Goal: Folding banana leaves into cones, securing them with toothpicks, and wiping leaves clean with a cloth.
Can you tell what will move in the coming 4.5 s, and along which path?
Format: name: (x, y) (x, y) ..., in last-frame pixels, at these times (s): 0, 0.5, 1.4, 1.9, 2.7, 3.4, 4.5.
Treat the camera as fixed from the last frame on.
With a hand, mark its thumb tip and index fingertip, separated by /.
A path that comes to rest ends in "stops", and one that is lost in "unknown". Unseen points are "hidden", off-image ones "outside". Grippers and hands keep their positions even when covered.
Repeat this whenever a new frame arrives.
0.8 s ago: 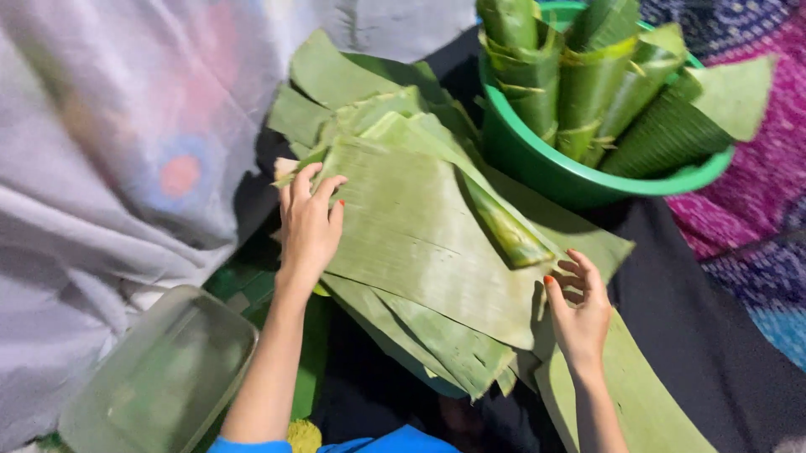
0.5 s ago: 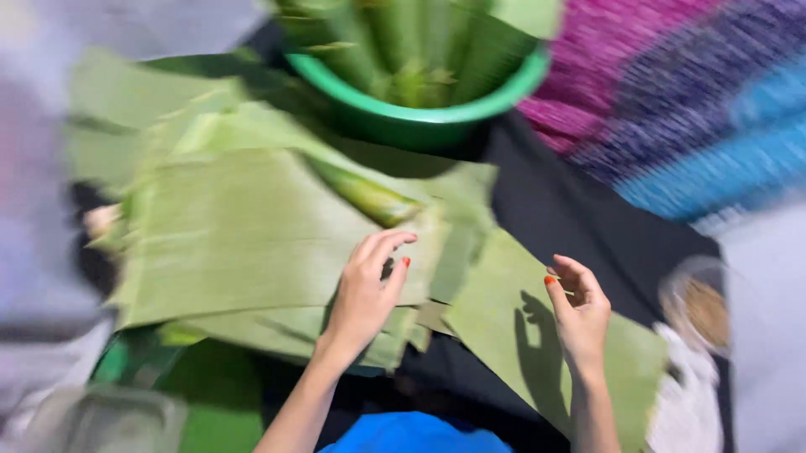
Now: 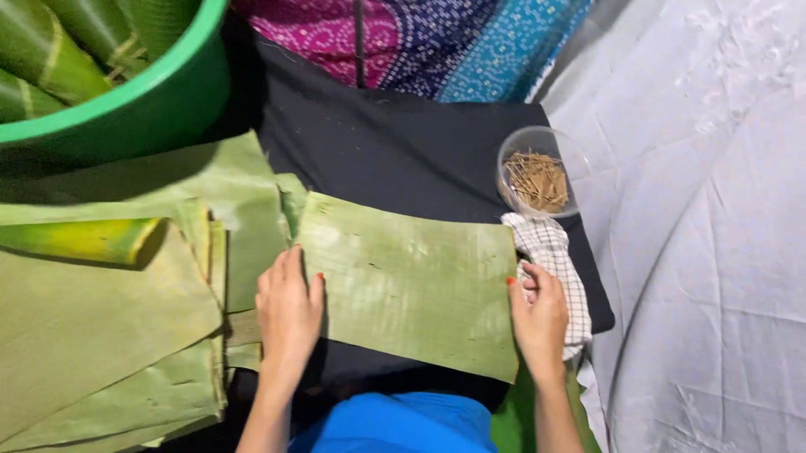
rectangular banana leaf piece: (409, 284) (401, 280) (390, 277) stops
white checkered cloth: (557, 271) (557, 271) (580, 260) (398, 285) (415, 268) (367, 276) (437, 270)
left hand: (320, 280)/(300, 248) (292, 314)/(297, 278) (312, 291)/(290, 254) (309, 287)/(294, 251) stops
right hand: (513, 281)/(524, 266) (511, 248)/(514, 233) (591, 250)/(599, 225) (367, 274)/(375, 241) (381, 254)/(394, 219) (328, 262)/(337, 228) (415, 249)/(426, 216)

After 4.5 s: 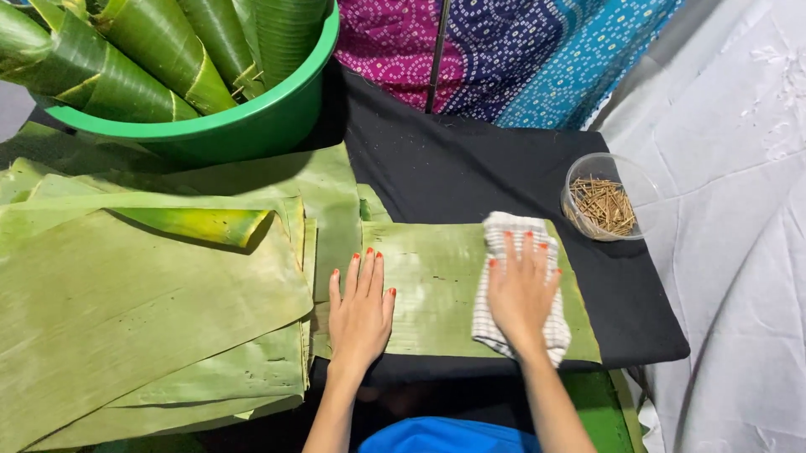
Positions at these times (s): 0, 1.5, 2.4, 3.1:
white checkered cloth: (520, 287) (649, 320) (649, 320) (638, 309)
left hand: (392, 290)/(380, 257) (373, 277)/(360, 254) (348, 318)/(373, 310) (390, 293)/(374, 260)
right hand: (495, 266)/(508, 235) (558, 277)/(569, 254) (589, 305)/(568, 307) (652, 300)/(651, 276)

